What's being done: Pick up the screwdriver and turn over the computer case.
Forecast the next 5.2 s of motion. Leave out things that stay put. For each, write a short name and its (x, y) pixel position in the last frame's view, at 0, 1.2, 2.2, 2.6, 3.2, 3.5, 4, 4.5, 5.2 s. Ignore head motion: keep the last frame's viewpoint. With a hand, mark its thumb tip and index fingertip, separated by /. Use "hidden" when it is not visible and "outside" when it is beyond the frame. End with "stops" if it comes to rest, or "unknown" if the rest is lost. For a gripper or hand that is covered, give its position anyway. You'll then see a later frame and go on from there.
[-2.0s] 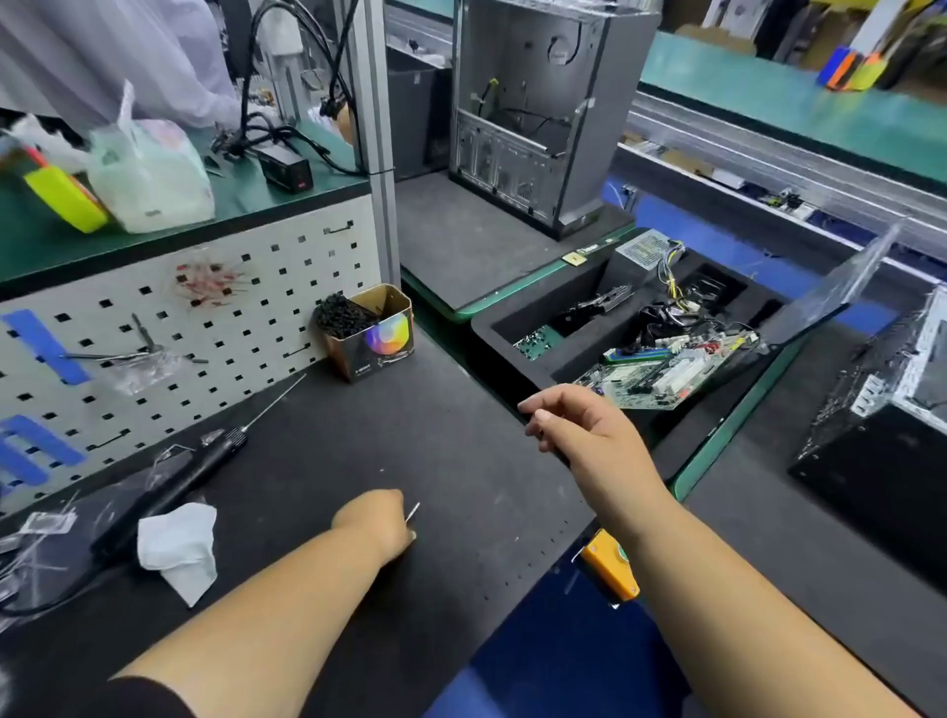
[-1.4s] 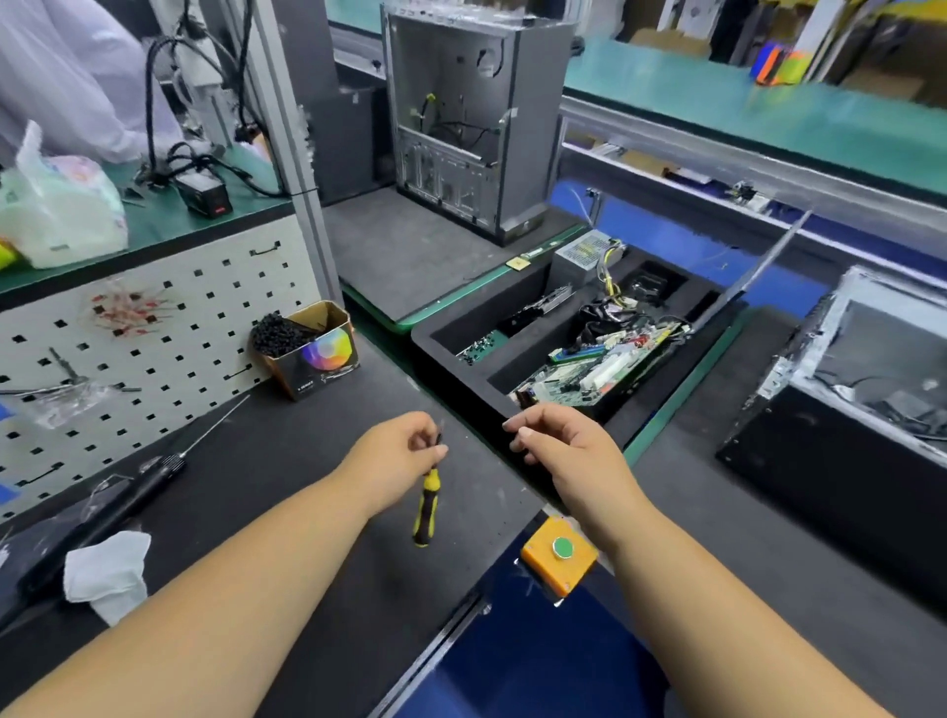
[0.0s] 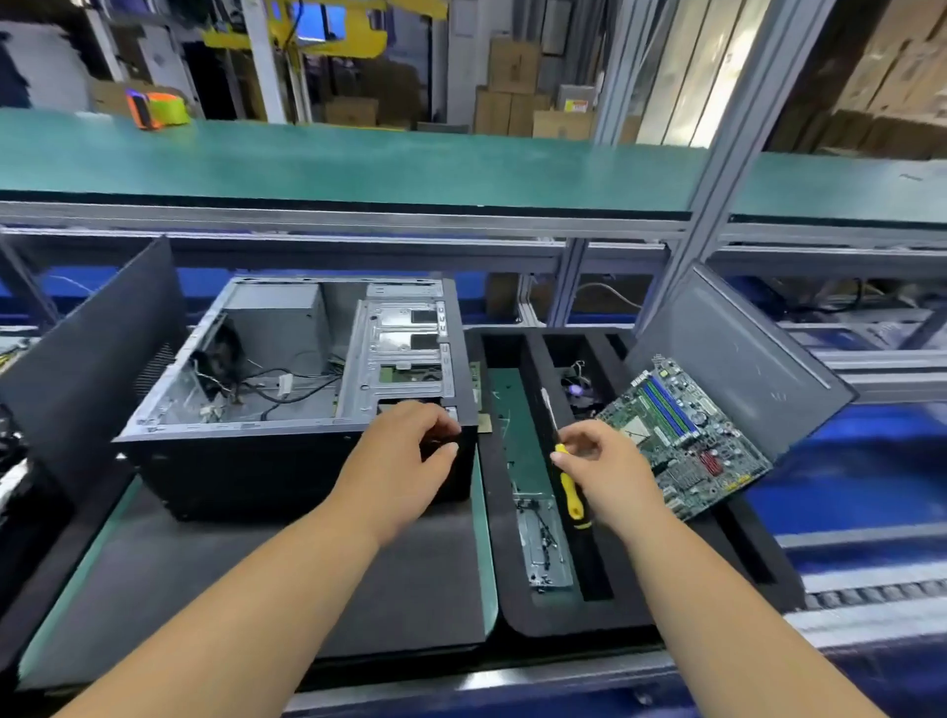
yellow and black screwdriver: (565, 466) (606, 523) stops
open black computer case: (308, 388) (303, 394) (369, 386) (371, 389) (364, 395) (366, 392) (375, 396) (371, 399) (339, 406)
left hand: (452, 444)/(464, 435) (415, 417)/(417, 391) (155, 414)/(161, 380) (143, 421)/(156, 389) (231, 448)/(215, 475) (230, 433)/(214, 462) (153, 404)/(175, 372) (147, 426)/(189, 370) (213, 452)/(192, 437)
right hand: (550, 456)/(555, 443) (587, 450)/(596, 452) (232, 445)/(263, 405) (218, 442)/(245, 430) (368, 413)/(372, 428) (337, 424)/(342, 435) (186, 458)/(237, 447) (224, 469)/(255, 455) (309, 474)/(356, 467)

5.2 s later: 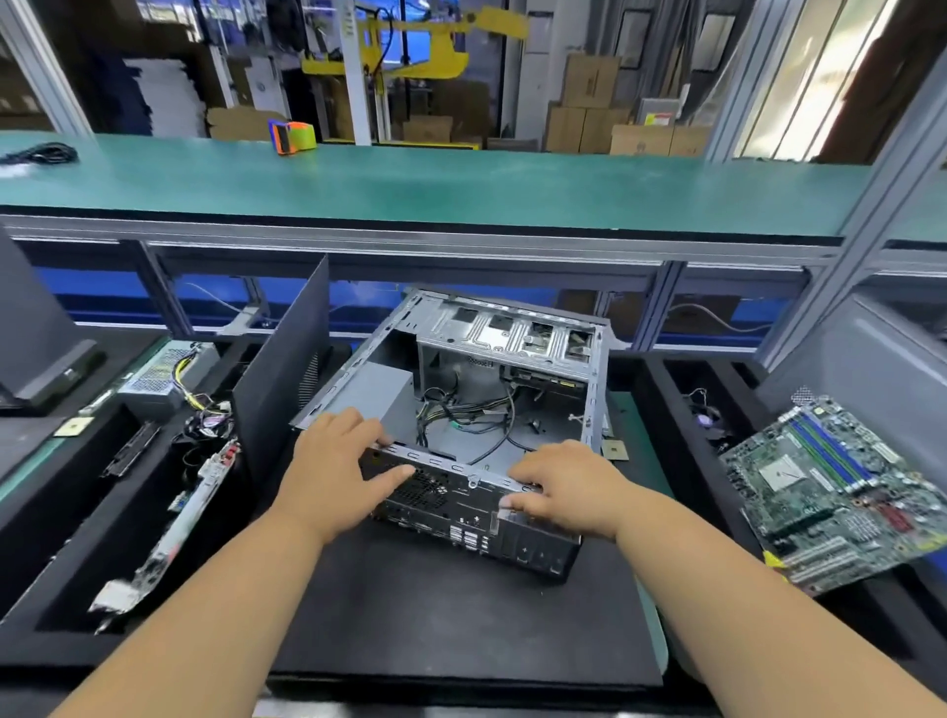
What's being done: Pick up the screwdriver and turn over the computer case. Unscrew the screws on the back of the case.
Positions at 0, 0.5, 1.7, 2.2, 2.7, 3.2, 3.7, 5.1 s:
yellow and black screwdriver: (772, 560) hidden (775, 560) (736, 466) (580, 421) (564, 460) (573, 499) (559, 540)
open black computer case: (466, 422) (489, 421) (536, 425) (525, 427) (481, 416) (483, 411) (489, 417) (481, 417)
left hand: (409, 468)/(388, 451) (471, 473)/(442, 472) (660, 495)/(673, 466) (603, 483)/(605, 446) (502, 467)/(500, 427) (516, 460)/(501, 457) (533, 482)/(544, 439) (536, 463)/(536, 433)
right hand: (497, 496)/(543, 494) (566, 475)/(562, 453) (761, 571)/(776, 551) (736, 470)/(734, 463) (588, 425)/(580, 421) (560, 475)/(567, 465) (582, 509)/(574, 498) (556, 513)/(532, 522)

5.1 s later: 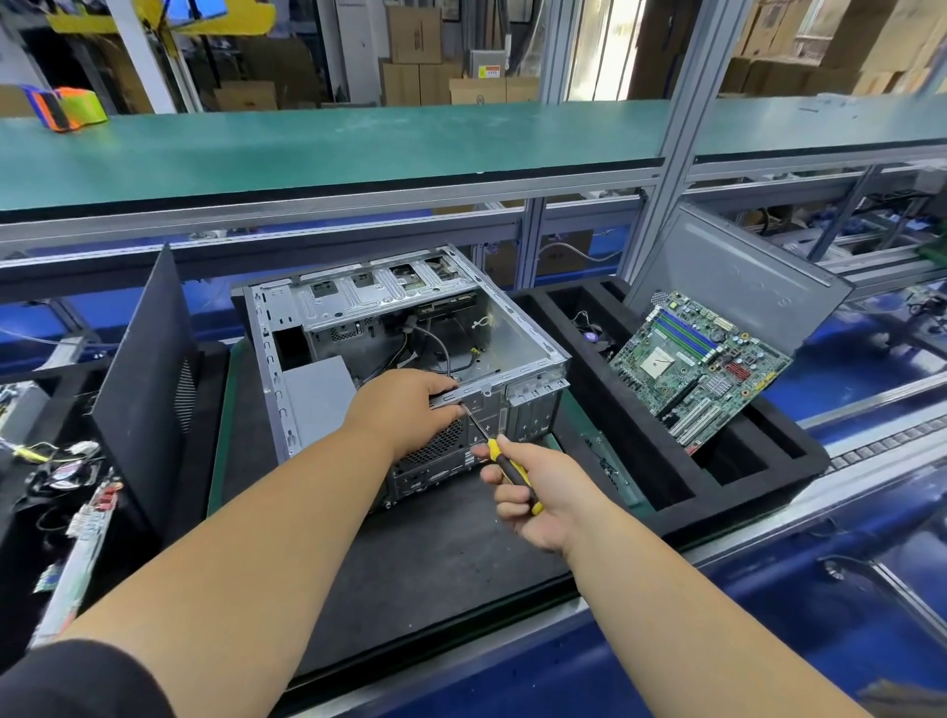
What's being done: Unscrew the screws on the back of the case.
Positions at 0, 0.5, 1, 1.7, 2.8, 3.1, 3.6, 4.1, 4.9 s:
yellow and black screwdriver: (503, 460) (498, 443) (502, 460) (480, 432) (490, 438) (507, 452) (500, 444) (503, 466) (495, 442)
right hand: (495, 439)/(475, 454) (494, 441)/(490, 454) (494, 439)/(479, 462) (498, 460)/(494, 435) (499, 453)/(502, 440) (494, 428)/(481, 459) (498, 448)/(490, 456) (487, 438)/(483, 473) (505, 451)/(510, 439)

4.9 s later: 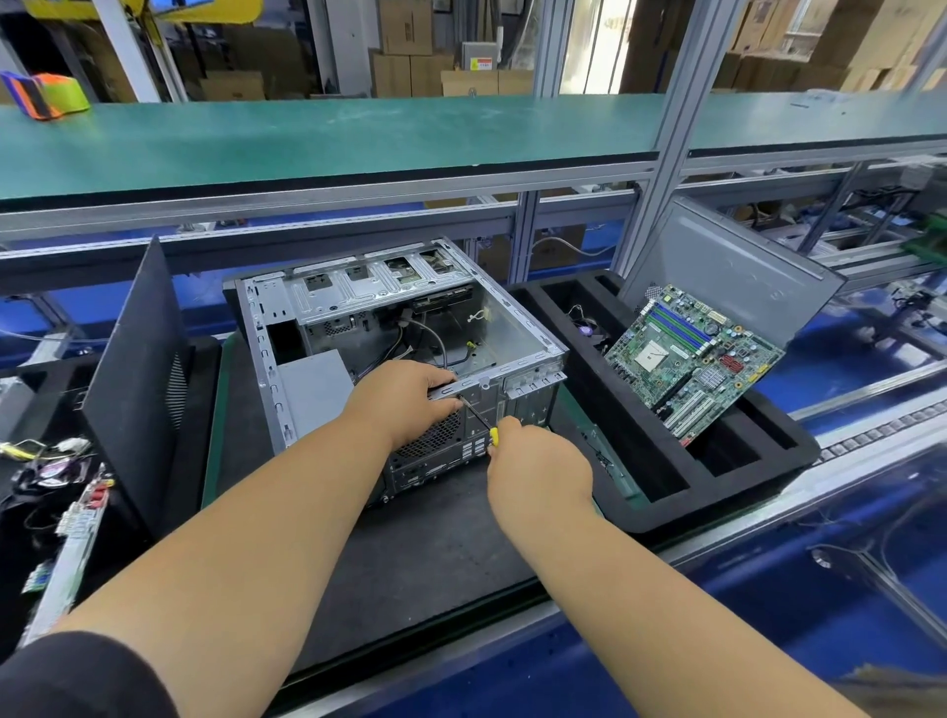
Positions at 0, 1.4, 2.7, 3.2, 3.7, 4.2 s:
yellow and black screwdriver: (494, 435) (502, 456) (488, 435) (505, 449) (496, 439) (507, 447)
right hand: (505, 444)/(509, 432) (499, 437)/(483, 462) (492, 433)/(496, 464) (491, 422)/(485, 454) (496, 435)/(507, 450) (497, 428)/(481, 456)

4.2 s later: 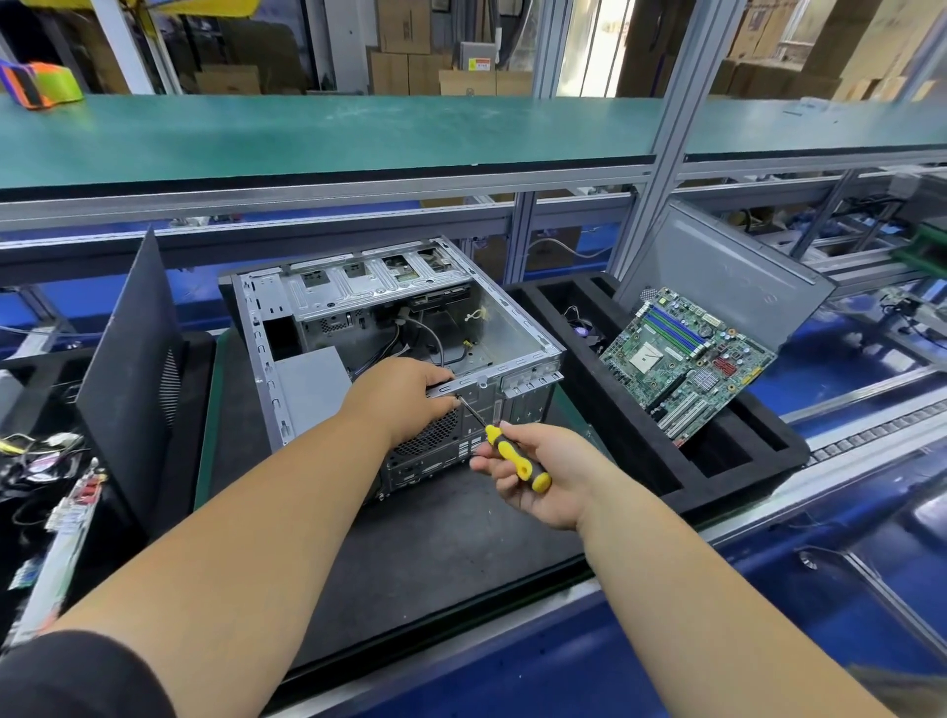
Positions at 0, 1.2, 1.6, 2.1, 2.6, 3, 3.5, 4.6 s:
yellow and black screwdriver: (505, 446) (501, 453) (497, 437) (503, 459) (505, 468) (502, 461) (503, 464) (517, 402)
left hand: (458, 396)/(453, 393) (456, 396)/(455, 387) (458, 396)/(453, 392) (451, 404)/(452, 346) (458, 396)/(473, 406) (460, 389)/(475, 399) (464, 389)/(477, 397) (480, 414)/(495, 433)
right hand: (495, 426)/(479, 454) (498, 429)/(494, 465) (490, 428)/(497, 460) (489, 436)/(479, 465) (479, 444)/(484, 455) (489, 439)/(477, 462) (486, 433)/(481, 462) (486, 414)/(481, 407)

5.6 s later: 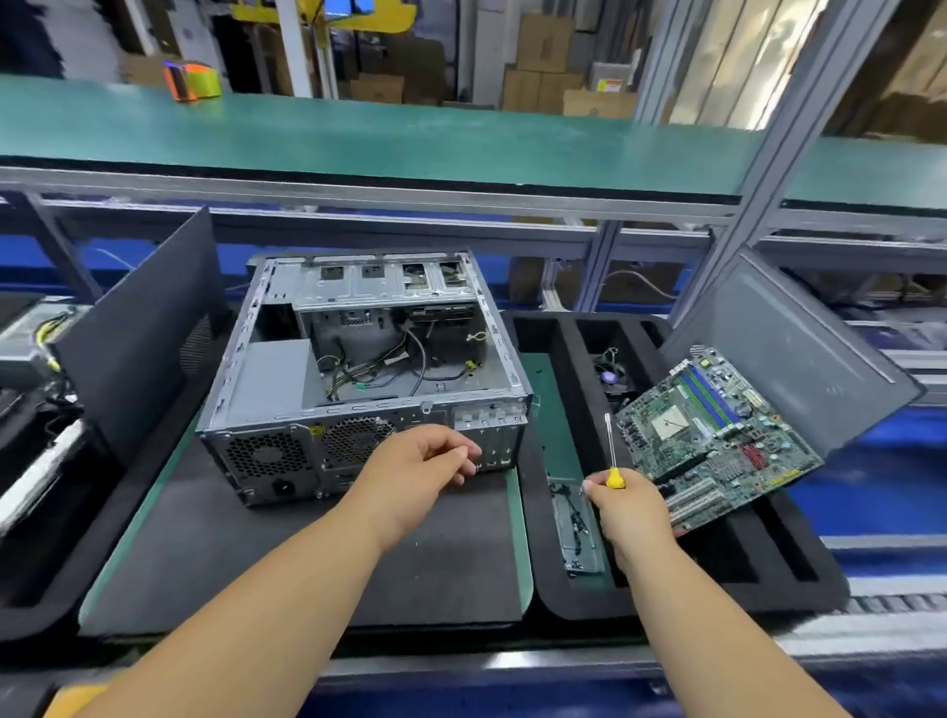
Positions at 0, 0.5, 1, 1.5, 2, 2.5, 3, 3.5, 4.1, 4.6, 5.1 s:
yellow and black screwdriver: (614, 475) (575, 460) (391, 475) (329, 481) (319, 505) (307, 509) (317, 484) (312, 507) (311, 503) (325, 481) (327, 504)
left hand: (457, 450)/(479, 454) (394, 442)/(414, 436) (311, 440)/(315, 390) (317, 432)/(329, 394) (315, 423)/(327, 405) (314, 424)/(325, 405) (315, 425)/(321, 409) (317, 425)/(322, 407) (316, 425)/(319, 411) stops
right hand: (589, 485)/(589, 494) (554, 467)/(553, 474) (386, 481)/(383, 489) (326, 483)/(320, 496) (321, 475)/(295, 490) (310, 474)/(266, 510) (306, 485)/(312, 513) (313, 474)/(282, 505) (315, 471)/(273, 510) (319, 473)/(318, 512) (323, 478)/(288, 501)

